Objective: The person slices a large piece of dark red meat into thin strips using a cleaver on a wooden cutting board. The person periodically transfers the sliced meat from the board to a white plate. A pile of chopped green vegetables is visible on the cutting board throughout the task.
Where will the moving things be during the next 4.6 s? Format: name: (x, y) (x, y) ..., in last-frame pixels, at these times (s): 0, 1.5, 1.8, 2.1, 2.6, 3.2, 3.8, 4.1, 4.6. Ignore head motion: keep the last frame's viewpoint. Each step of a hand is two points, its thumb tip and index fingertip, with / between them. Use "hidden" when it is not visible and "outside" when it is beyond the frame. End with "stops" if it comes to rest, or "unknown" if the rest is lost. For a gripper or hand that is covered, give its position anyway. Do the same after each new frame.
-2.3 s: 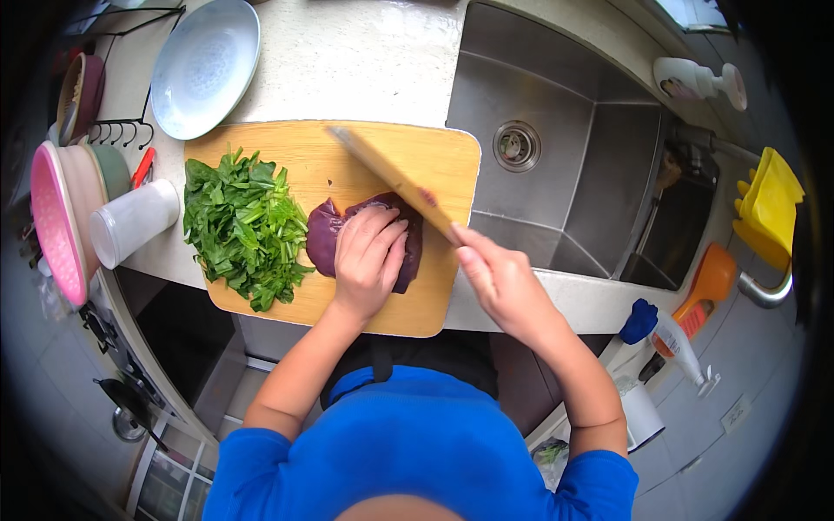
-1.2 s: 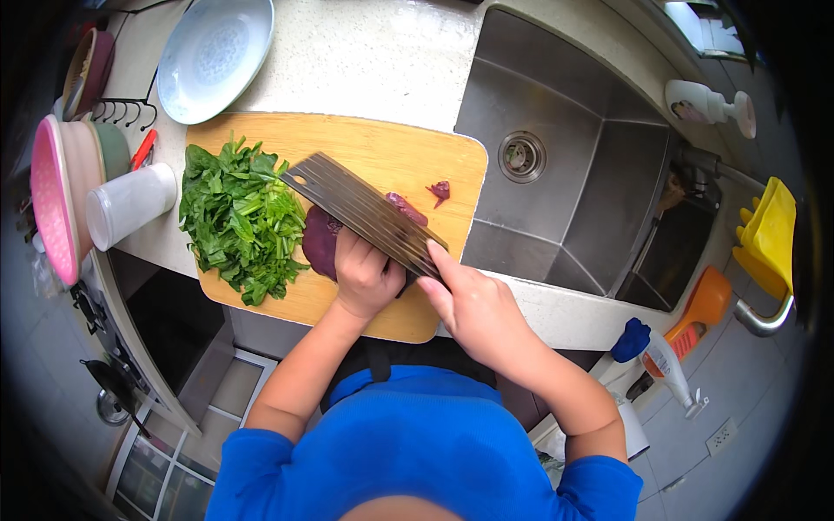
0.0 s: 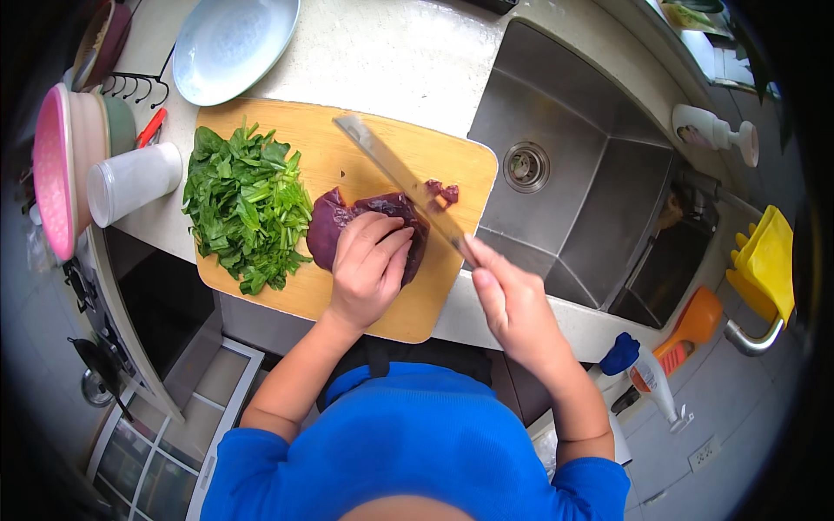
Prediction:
dark steel cleaver: (408, 186) (394, 192) (426, 251) (366, 197) (365, 200) (423, 258) (380, 221) (351, 208) (431, 159)
right hand: (468, 273)/(470, 237) (460, 283)/(465, 242) (474, 328)/(485, 288) (425, 273)/(438, 235) (430, 263)/(440, 228) (471, 335)/(482, 292) (444, 296)/(455, 258) (415, 280)/(427, 237) (488, 228)/(472, 255)

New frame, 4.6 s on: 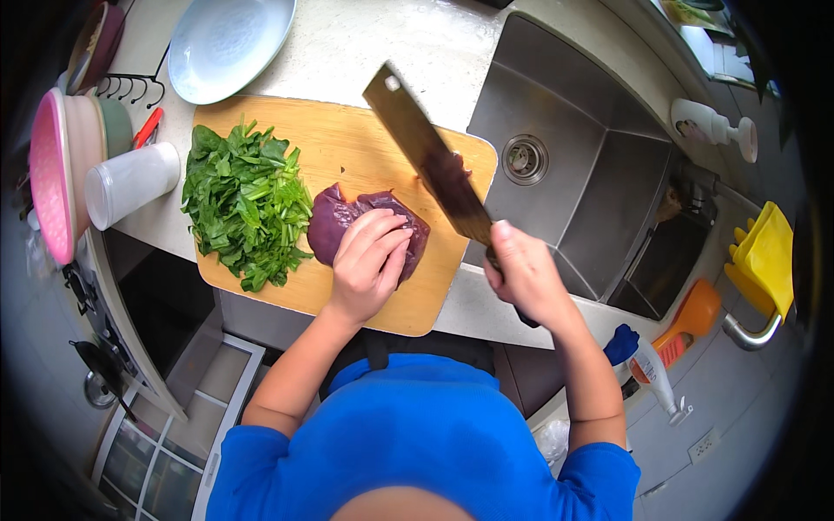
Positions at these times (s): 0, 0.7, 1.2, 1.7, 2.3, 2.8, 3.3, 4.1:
dark steel cleaver: (431, 156) (482, 168) (521, 177) (437, 228) (420, 202) (506, 220) (527, 227) (537, 229)
small bunch of meat slices: (450, 177) (450, 177) (450, 177) (450, 177) (450, 177) (454, 180) (359, 104) (239, 34)
left hand: (403, 239)/(405, 228) (413, 193)/(423, 163) (420, 197)/(414, 183) (407, 202)/(416, 192) (395, 194)/(403, 182) (427, 188)/(431, 169) (437, 186)/(447, 180) (251, 42)/(254, 28)
right hand: (489, 225)/(473, 251) (549, 213)/(526, 291) (515, 275)/(514, 265) (474, 309)/(472, 283) (458, 279)/(462, 249) (526, 296)/(499, 304) (552, 296)/(522, 327) (559, 299)/(529, 329)

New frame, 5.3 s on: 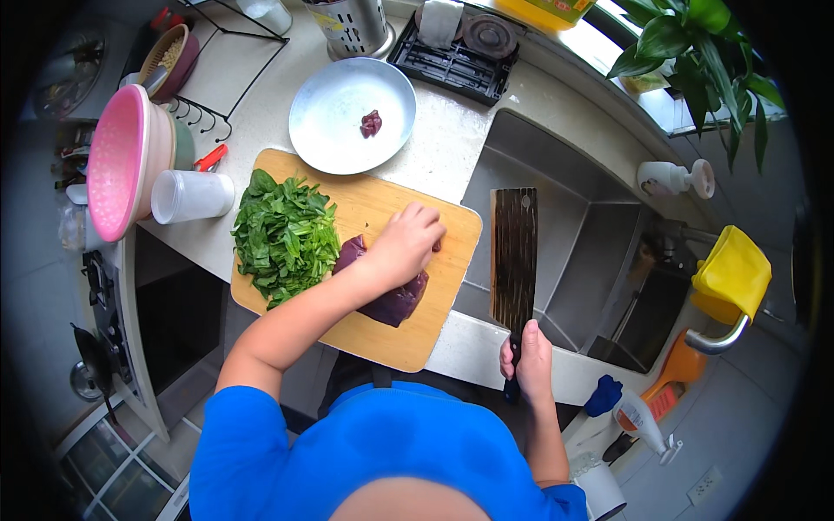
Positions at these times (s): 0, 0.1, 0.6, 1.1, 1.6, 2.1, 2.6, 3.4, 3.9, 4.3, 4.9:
dark steel cleaver: (513, 266) (511, 263) (504, 264) (511, 268) (532, 275) (532, 268) (546, 274) (459, 268) (428, 303) (433, 314) (399, 259)
pair of small meat slices: (437, 245) (431, 231) (402, 160) (370, 90) (348, 126) stops
small white cloth: (439, 23) (439, 23) (439, 23) (439, 23) (442, 26) (486, 57) (516, 68) hidden hidden hidden hidden
left hand: (428, 238)/(435, 232) (429, 251)/(439, 244) (425, 246)/(429, 241) (382, 85)/(385, 76) (437, 21)/(436, 8) (479, 47)/(489, 40) (489, 91)/(505, 76) (414, 299)/(418, 281) (414, 293)/(418, 279) stops
right hand: (532, 320)/(510, 346) (531, 318)/(509, 345) (522, 319)/(503, 346) (527, 323)/(506, 349) (543, 331)/(521, 353) (544, 325)/(522, 345) (528, 333)/(524, 331) (473, 352)/(478, 313) (455, 375)/(468, 339) (463, 380)/(474, 349) (433, 324)/(443, 297)

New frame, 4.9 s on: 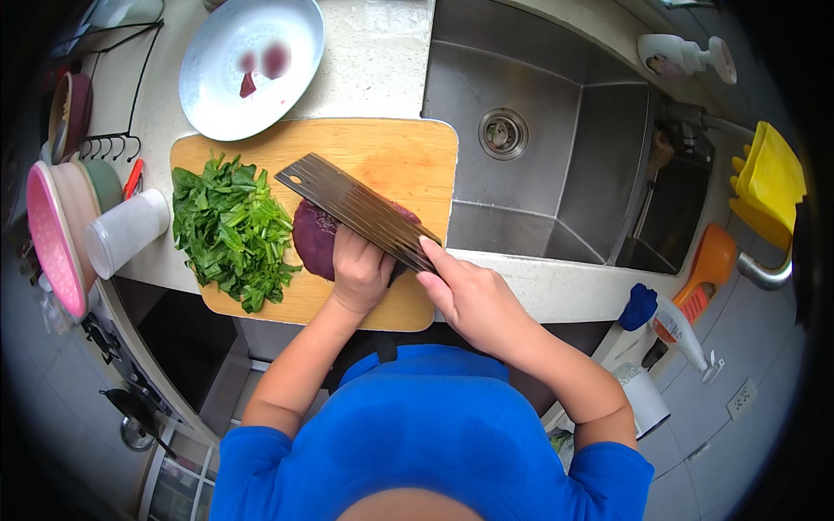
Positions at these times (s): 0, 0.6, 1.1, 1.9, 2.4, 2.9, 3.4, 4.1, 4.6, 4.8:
dark steel cleaver: (360, 211) (402, 249) (383, 232) (382, 230) (373, 200) (364, 222) (326, 202) (390, 239) (378, 228) (362, 175)
left hand: (395, 239)/(395, 220) (394, 240)/(391, 220) (390, 238)/(387, 219) (387, 241)/(384, 223) (383, 237)/(381, 219) (386, 237)/(379, 215) (383, 238)/(378, 219) (378, 240)/(375, 222) (379, 237)/(376, 220) (378, 244)/(375, 230)
right hand: (425, 281)/(429, 242) (460, 322)/(463, 279) (440, 300)/(442, 262) (430, 295)/(437, 254) (453, 271)/(447, 232) (426, 285)/(430, 241) (400, 267)/(402, 225) (461, 297)/(459, 253) (437, 285)/(432, 240) (436, 244)/(429, 217)

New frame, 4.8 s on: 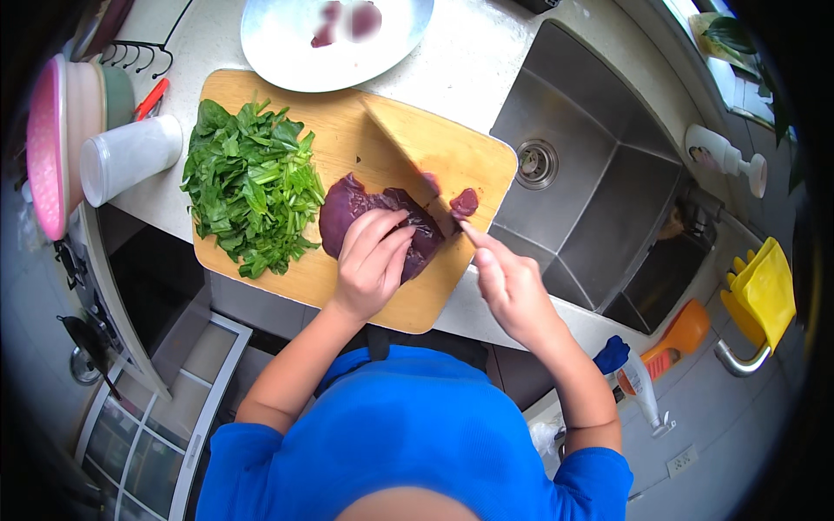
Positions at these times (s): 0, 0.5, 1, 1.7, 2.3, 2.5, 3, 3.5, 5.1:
dark steel cleaver: (414, 169) (409, 233) (405, 223) (408, 219) (426, 169) (410, 222) (350, 176) (422, 220) (405, 234)
right hand: (471, 260)/(466, 231) (472, 305)/(476, 263) (457, 287)/(463, 249) (473, 295)/(474, 260) (481, 267)/(478, 237) (475, 303)/(478, 263) (416, 255)/(423, 217) (484, 306)/(485, 262) (458, 297)/(461, 260)

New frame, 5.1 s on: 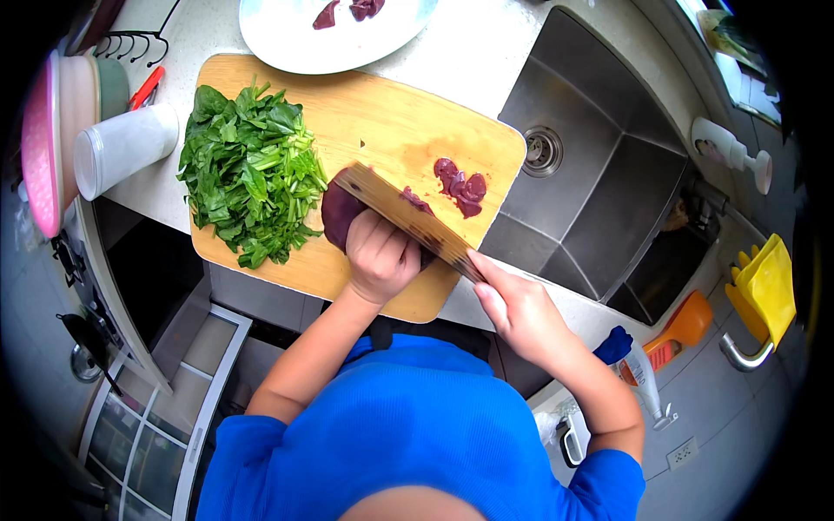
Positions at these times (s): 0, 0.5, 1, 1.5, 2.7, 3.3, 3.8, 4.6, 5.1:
dark steel cleaver: (410, 220) (460, 172) (502, 208) (488, 232) (432, 253) (406, 227) (406, 220) (504, 185) (469, 213)
left hand: (413, 229)/(413, 219) (410, 243)/(416, 238) (386, 221)/(392, 202) (394, 225)/(427, 203) (399, 231)/(410, 214) (407, 233)/(416, 215) (407, 232)/(414, 211) (404, 236)/(404, 230) (395, 246)/(401, 236)
right hand: (465, 286)/(467, 248) (500, 276)/(494, 239) (506, 315)/(508, 279) (498, 337)/(508, 291) (472, 336)/(484, 296) (444, 303)/(463, 259) (440, 289)/(457, 246) (544, 260)/(518, 304) (497, 310)/(490, 282)

